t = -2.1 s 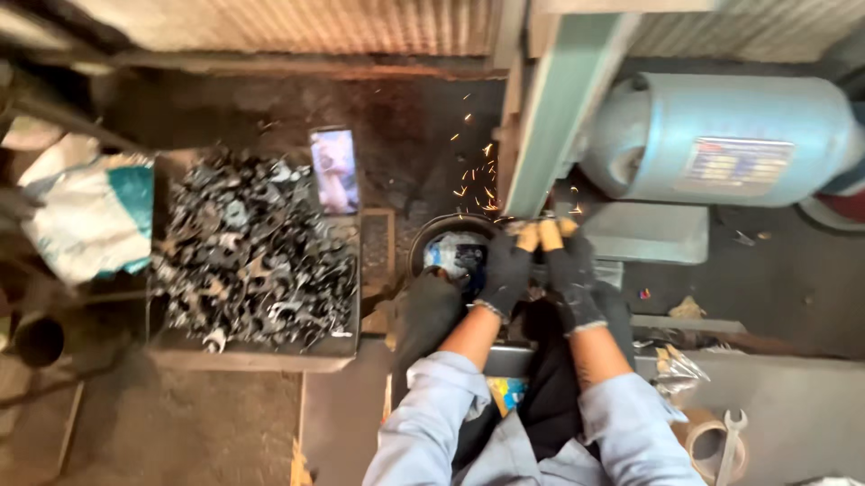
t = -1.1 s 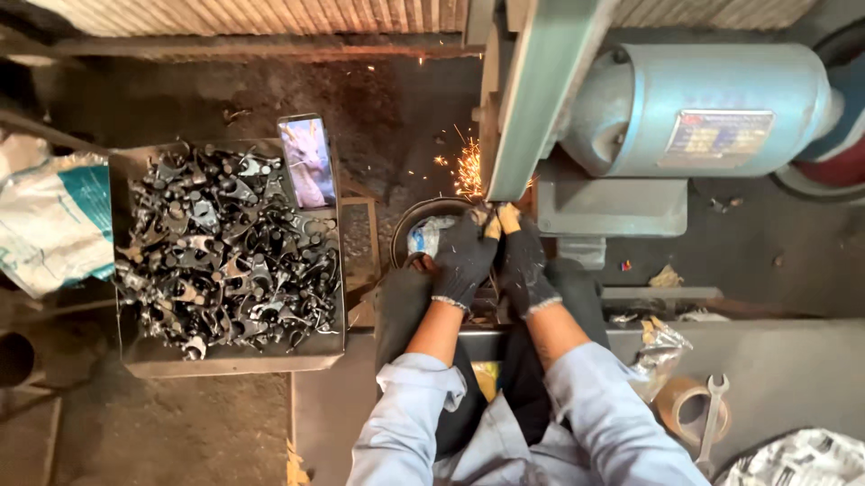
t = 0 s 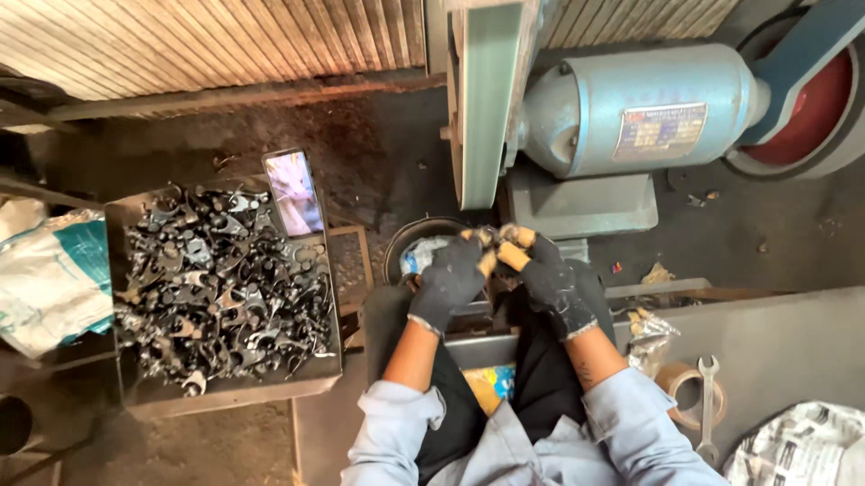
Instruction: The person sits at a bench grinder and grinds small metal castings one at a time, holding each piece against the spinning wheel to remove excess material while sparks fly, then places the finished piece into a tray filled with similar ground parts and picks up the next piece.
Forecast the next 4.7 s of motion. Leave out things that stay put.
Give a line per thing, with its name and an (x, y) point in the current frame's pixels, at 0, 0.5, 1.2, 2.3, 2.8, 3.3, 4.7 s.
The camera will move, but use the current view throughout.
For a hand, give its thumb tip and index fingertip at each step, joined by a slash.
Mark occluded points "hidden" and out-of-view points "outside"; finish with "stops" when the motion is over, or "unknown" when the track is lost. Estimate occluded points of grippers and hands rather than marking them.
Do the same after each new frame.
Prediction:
small forked metal casting: (493, 238) (480, 232) (496, 270) (475, 219) (493, 215) hidden hidden
left hand: (497, 260)/(489, 245) (475, 234)/(483, 222) (503, 300)/(499, 263) (481, 239)/(488, 228) (508, 219)/(519, 223) (323, 254)/(324, 242) (463, 228)/(473, 224)
right hand: (498, 246)/(493, 247) (466, 247)/(461, 226) (509, 285)/(497, 273) (473, 220)/(466, 224) (505, 202)/(490, 213) (446, 322)/(440, 294) (489, 227)/(482, 226)

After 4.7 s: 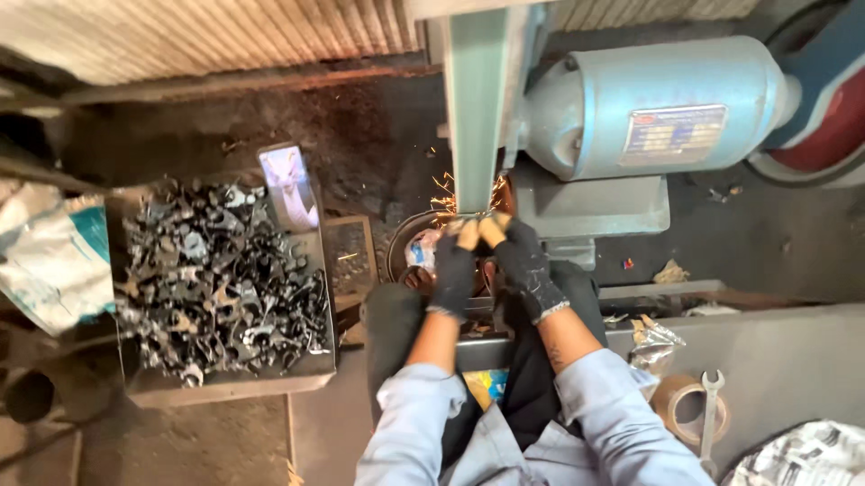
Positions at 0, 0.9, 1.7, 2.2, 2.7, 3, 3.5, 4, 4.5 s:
small forked metal casting: (478, 219) (480, 226) (473, 225) (489, 210) (486, 251) (479, 226) (488, 251) (477, 221) (481, 244)
left hand: (465, 226)/(475, 221) (480, 249)/(483, 237) (480, 230)/(480, 237) (480, 213)/(482, 211) (489, 282)/(483, 249) (476, 229)/(486, 217) (502, 286)/(493, 248) (470, 224)/(482, 215) (493, 274)/(494, 239)
right hand: (492, 225)/(484, 224) (481, 229)/(472, 228) (480, 233)/(477, 235) (493, 215)/(480, 219) (488, 271)/(480, 257) (481, 221)/(460, 219) (476, 270)/(465, 259) (467, 240)/(467, 212) (483, 251)/(469, 244)

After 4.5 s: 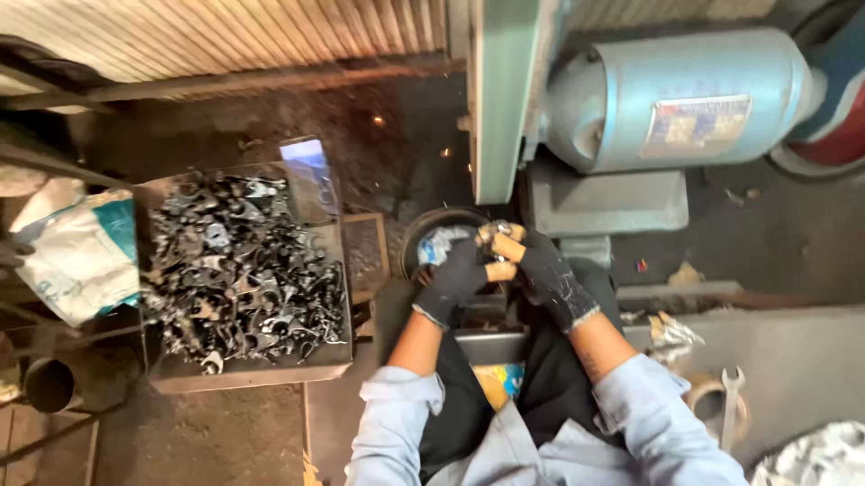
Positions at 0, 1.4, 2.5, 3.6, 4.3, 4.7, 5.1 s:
small forked metal casting: hidden hidden (465, 263) (499, 206) (485, 208) (491, 211) (499, 218)
left hand: (510, 269)/(511, 235) (301, 255)/(303, 252) (480, 295)/(463, 277) (502, 214)/(504, 210) (483, 234)/(480, 227) (500, 225)/(490, 221) (490, 225)/(496, 217)
right hand: (501, 245)/(486, 239) (458, 308)/(458, 280) (479, 256)/(463, 256) (510, 208)/(508, 206) (492, 216)/(482, 218) (496, 198)/(492, 226) (507, 219)/(498, 218)

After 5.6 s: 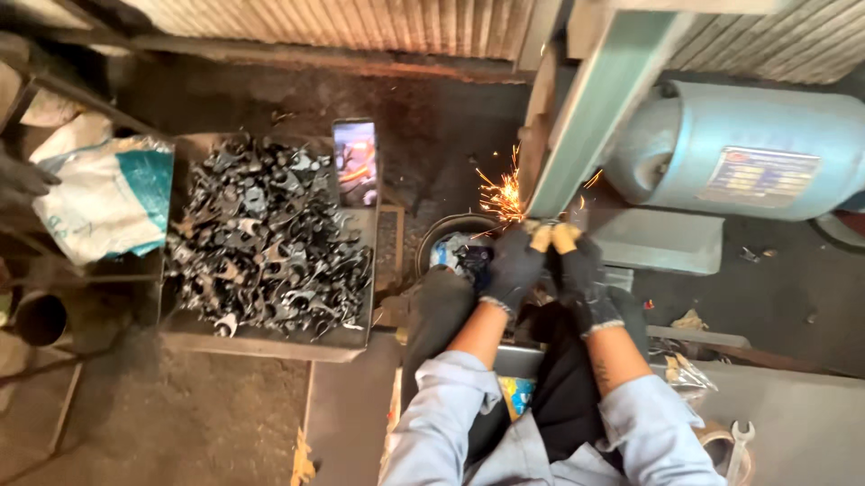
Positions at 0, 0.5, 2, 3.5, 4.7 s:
small forked metal casting: (549, 223) (540, 264) (532, 229) (532, 246) hidden
left hand: (543, 229)/(542, 228) (540, 299)/(540, 261) (530, 232)/(545, 226) (427, 252)/(427, 236) (522, 227)/(514, 230)
right hand: (556, 229)/(544, 233) (546, 287)/(546, 271) (515, 249)/(515, 227) (570, 245)/(566, 236) (530, 217)/(514, 223)

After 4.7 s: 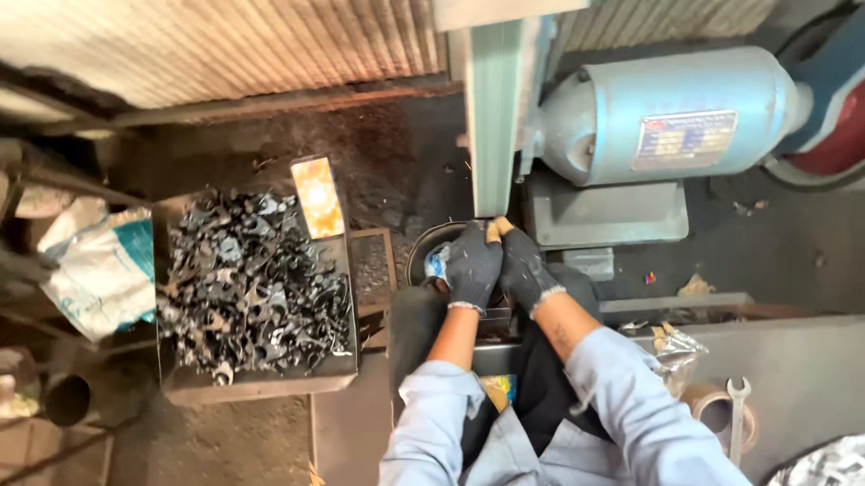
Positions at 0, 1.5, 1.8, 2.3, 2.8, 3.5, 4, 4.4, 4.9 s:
small forked metal casting: (492, 221) (498, 223) (494, 223) (489, 221) (515, 230) (499, 228) (496, 271) (510, 279) (501, 290)
left hand: (486, 228)/(480, 232) (496, 237)/(497, 233) (487, 241)/(478, 232) (493, 235)/(496, 232) (515, 245)/(513, 231) (494, 236)/(503, 229) (521, 298)/(498, 252) (528, 310)/(521, 277) (498, 297)/(502, 283)
right hand: (495, 216)/(481, 225) (499, 224)/(499, 228) (506, 214)/(484, 216) (496, 227)/(488, 228) (518, 241)/(511, 233) (487, 253)/(485, 229) (514, 279)/(493, 272) (515, 313)/(507, 278) (507, 318)/(489, 299)

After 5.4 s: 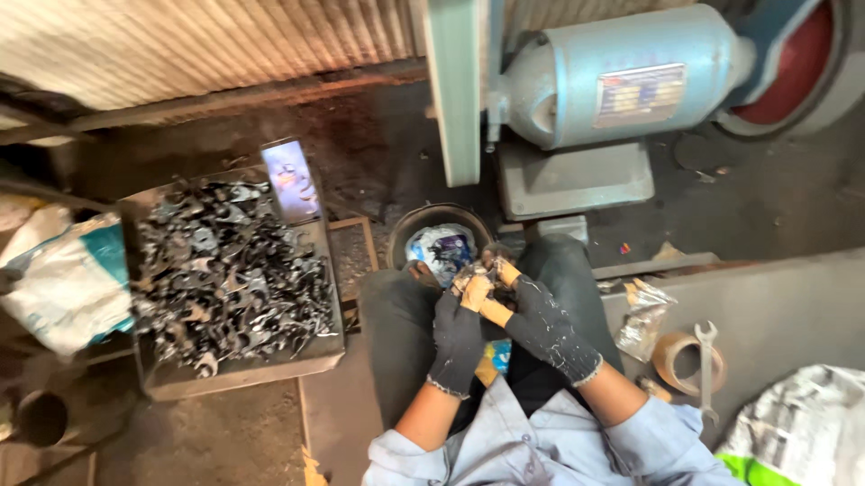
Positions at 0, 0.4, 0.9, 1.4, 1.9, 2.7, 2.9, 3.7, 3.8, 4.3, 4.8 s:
small forked metal casting: (484, 270) (505, 300) (482, 293) (443, 294) (446, 303) hidden hidden hidden hidden hidden hidden
small forked metal casting: hidden hidden hidden hidden hidden (460, 218) (461, 198) (498, 191) (485, 212) (466, 197) (467, 202)
left hand: (478, 283)/(482, 265) (523, 328)/(520, 302) (485, 325)/(482, 312) (313, 269)/(310, 255) (331, 261)/(328, 253) (466, 226)/(463, 226) (459, 204)/(456, 207) (494, 209)/(499, 198) (495, 226)/(490, 212) (466, 205)/(460, 196) (477, 211)/(471, 202)
right hand: (482, 304)/(486, 261) (728, 408)/(725, 379) (585, 333)/(572, 296) (457, 305)/(453, 291) (449, 311)/(453, 286) (468, 241)/(455, 226) (460, 197)/(449, 206) (512, 193)/(512, 177) (491, 213)/(493, 195) (465, 194)/(468, 202) (471, 213)/(462, 209)

